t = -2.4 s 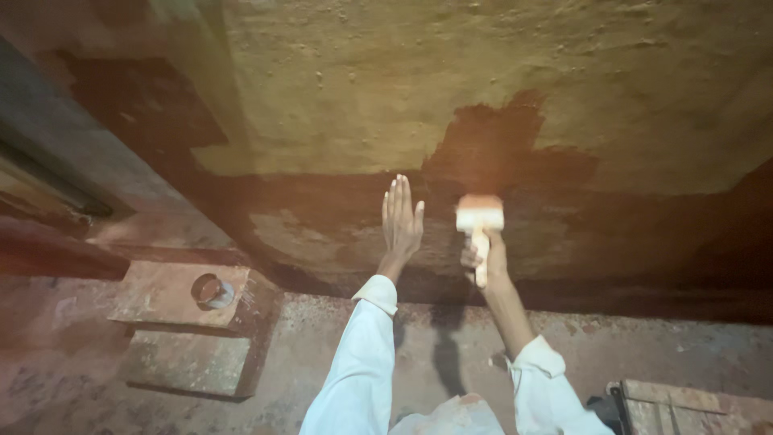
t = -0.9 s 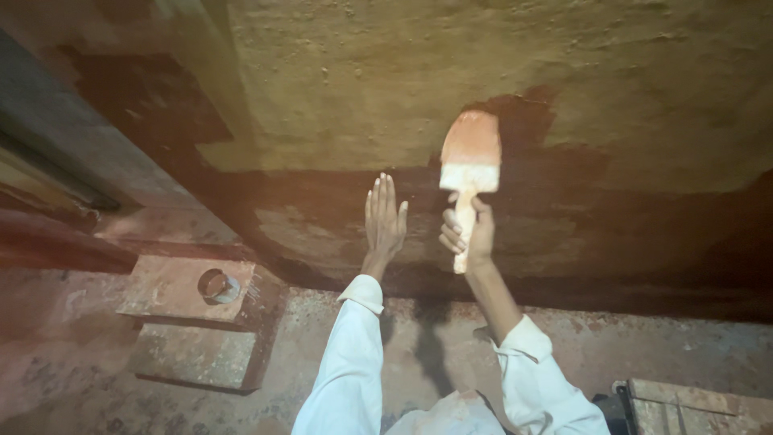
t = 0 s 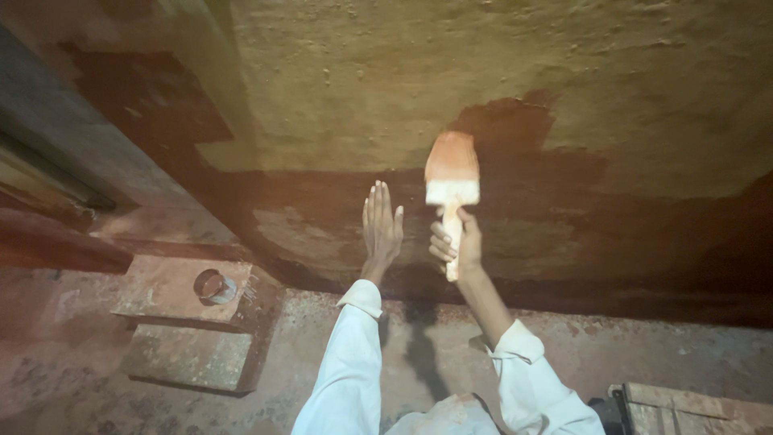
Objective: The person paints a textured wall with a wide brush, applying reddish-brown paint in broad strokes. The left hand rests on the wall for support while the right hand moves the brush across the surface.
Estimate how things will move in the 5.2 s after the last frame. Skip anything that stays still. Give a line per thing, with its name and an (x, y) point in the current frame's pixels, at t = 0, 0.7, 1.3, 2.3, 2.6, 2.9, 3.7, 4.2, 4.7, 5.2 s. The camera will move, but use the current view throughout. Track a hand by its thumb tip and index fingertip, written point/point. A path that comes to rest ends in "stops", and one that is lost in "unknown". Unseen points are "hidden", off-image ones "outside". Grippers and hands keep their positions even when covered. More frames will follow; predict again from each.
wide paintbrush with pale handle: (453, 198) (545, 207) (458, 221) (459, 213) (539, 225) (460, 208) (501, 208) (523, 208) (501, 210) (521, 213)
left hand: (399, 207)/(382, 183) (417, 210)/(399, 183) (412, 204)/(394, 178) (410, 205)/(392, 180) stops
right hand: (460, 206)/(441, 213) (540, 216)/(527, 217) (466, 234)/(454, 242) (467, 224)/(454, 232) (530, 229)/(520, 232) (462, 224)/(453, 228) (497, 221)/(487, 223) (523, 217)/(506, 218) (498, 225)/(488, 227) (519, 222)/(505, 225)

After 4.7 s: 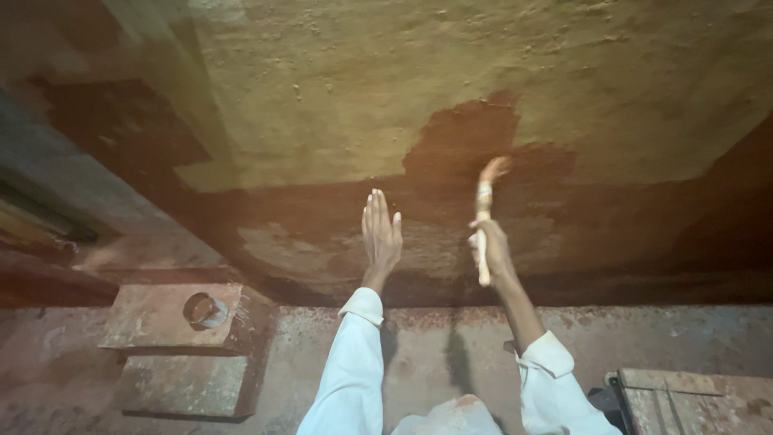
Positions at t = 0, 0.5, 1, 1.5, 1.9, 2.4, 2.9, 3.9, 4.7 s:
wide paintbrush with pale handle: (484, 209) (503, 210) (499, 209) (492, 215) (533, 218) (473, 225) (492, 215) (475, 243) (450, 220)
left hand: (397, 214)/(377, 190) (396, 216)/(378, 193) (396, 220)/(379, 195) (394, 225)/(378, 200) (415, 215)/(397, 190) (419, 209)/(398, 184) (425, 168)/(404, 140) (416, 161)/(403, 136) (411, 158)/(395, 134)
right hand: (482, 224)/(473, 226) (503, 219)/(490, 224) (492, 221)/(483, 226) (488, 221)/(478, 228) (525, 224)/(517, 230) (477, 238)/(471, 246) (493, 227)/(482, 236) (482, 248)/(466, 257) (445, 238)/(451, 230)

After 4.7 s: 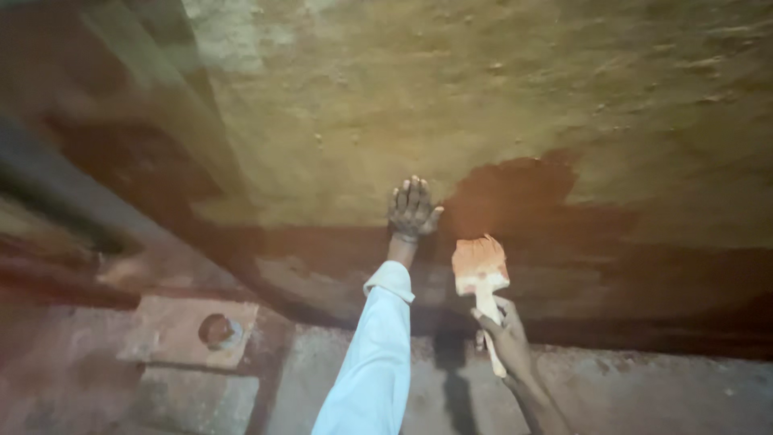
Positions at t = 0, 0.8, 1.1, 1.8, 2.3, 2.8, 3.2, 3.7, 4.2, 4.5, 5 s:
wide paintbrush with pale handle: (482, 289) (482, 271) (463, 301) (485, 269) (479, 281) (497, 243) (476, 305) (491, 250) (470, 272) (553, 265) (491, 268)
left hand: (439, 207)/(422, 181) (434, 199)/(420, 178) (430, 200)/(419, 177) (433, 200)/(419, 178) (433, 203)/(420, 180) (435, 205)/(423, 182) (435, 204)/(420, 179) (435, 204)/(424, 180) (426, 195)/(419, 175) stops
right hand: (476, 312)/(482, 299) (475, 300)/(476, 282) (456, 312)/(453, 309) (477, 299)/(476, 281) (476, 299)/(471, 292) (493, 282)/(490, 258) (472, 323)/(466, 313) (489, 295)/(486, 264) (473, 310)/(478, 274) (545, 293)/(556, 263) (483, 298)/(495, 269)

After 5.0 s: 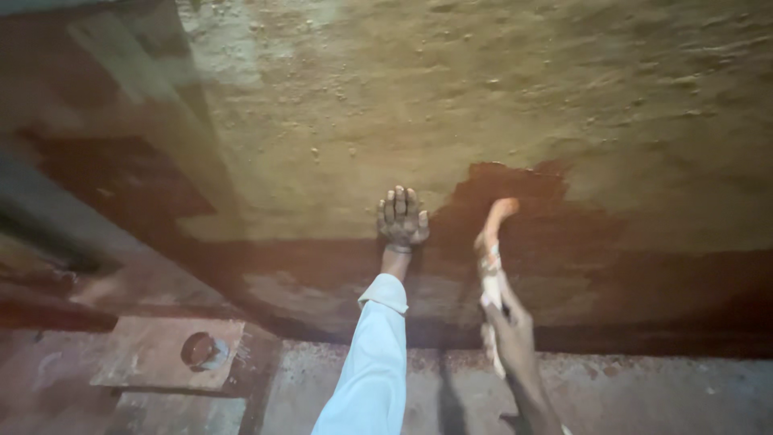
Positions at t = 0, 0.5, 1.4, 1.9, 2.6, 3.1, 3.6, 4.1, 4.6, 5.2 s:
wide paintbrush with pale handle: (490, 274) (570, 281) (559, 275) (498, 286) (607, 294) (467, 337) (519, 229) (456, 323) (509, 242) (472, 316)
right hand: (484, 304)/(494, 276) (558, 302)/(564, 283) (543, 303)/(563, 275) (489, 313)/(506, 279) (584, 306)/(609, 282) (478, 347)/(463, 342) (542, 271)/(512, 278) (464, 326)/(453, 329) (524, 284)/(496, 291) (477, 343)/(479, 316)

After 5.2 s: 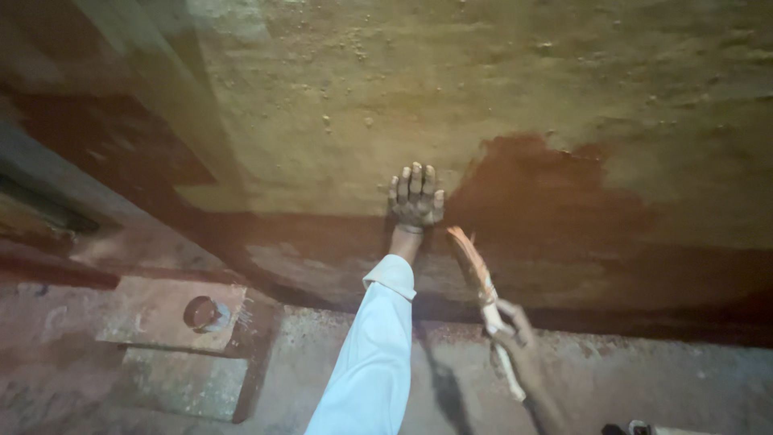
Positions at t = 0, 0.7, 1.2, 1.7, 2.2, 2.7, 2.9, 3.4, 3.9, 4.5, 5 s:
wide paintbrush with pale handle: (488, 303) (619, 283) (550, 262) (542, 266) (659, 265) (512, 286) (553, 265) (568, 277) (483, 289) (483, 274) (502, 238)
right hand: (492, 332)/(495, 303) (589, 287)/(614, 278) (552, 289)/(558, 261) (529, 295)/(546, 264) (637, 291)/(662, 261) (518, 318)/(516, 277) (558, 298)/(563, 263) (562, 302)/(579, 274) (494, 308)/(477, 304) (488, 292)/(469, 300) (511, 278)/(496, 257)

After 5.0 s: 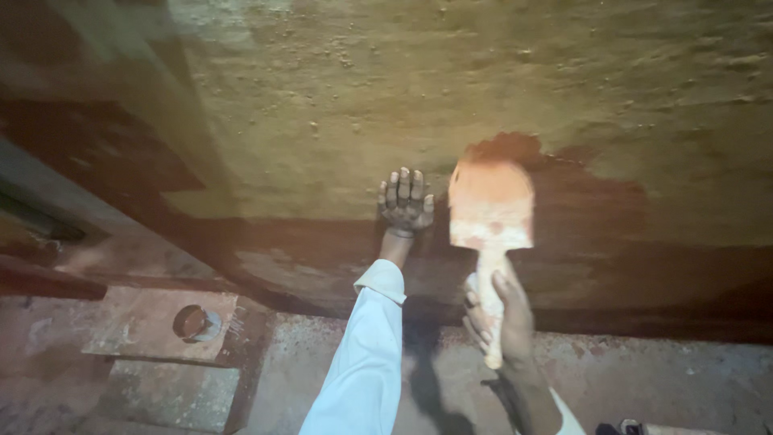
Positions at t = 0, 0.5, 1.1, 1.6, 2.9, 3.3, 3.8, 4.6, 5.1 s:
wide paintbrush with pale handle: (492, 240) (487, 315) (610, 233) (521, 309) (653, 270) (475, 301) (501, 254) (489, 257) (487, 264)
right hand: (500, 279)/(486, 259) (491, 322)/(480, 335) (616, 272)/(588, 268) (526, 312)/(514, 328) (654, 311)/(626, 295) (481, 311)/(469, 328) (506, 292)/(490, 284) (496, 295)/(485, 296) (485, 302)/(498, 256)

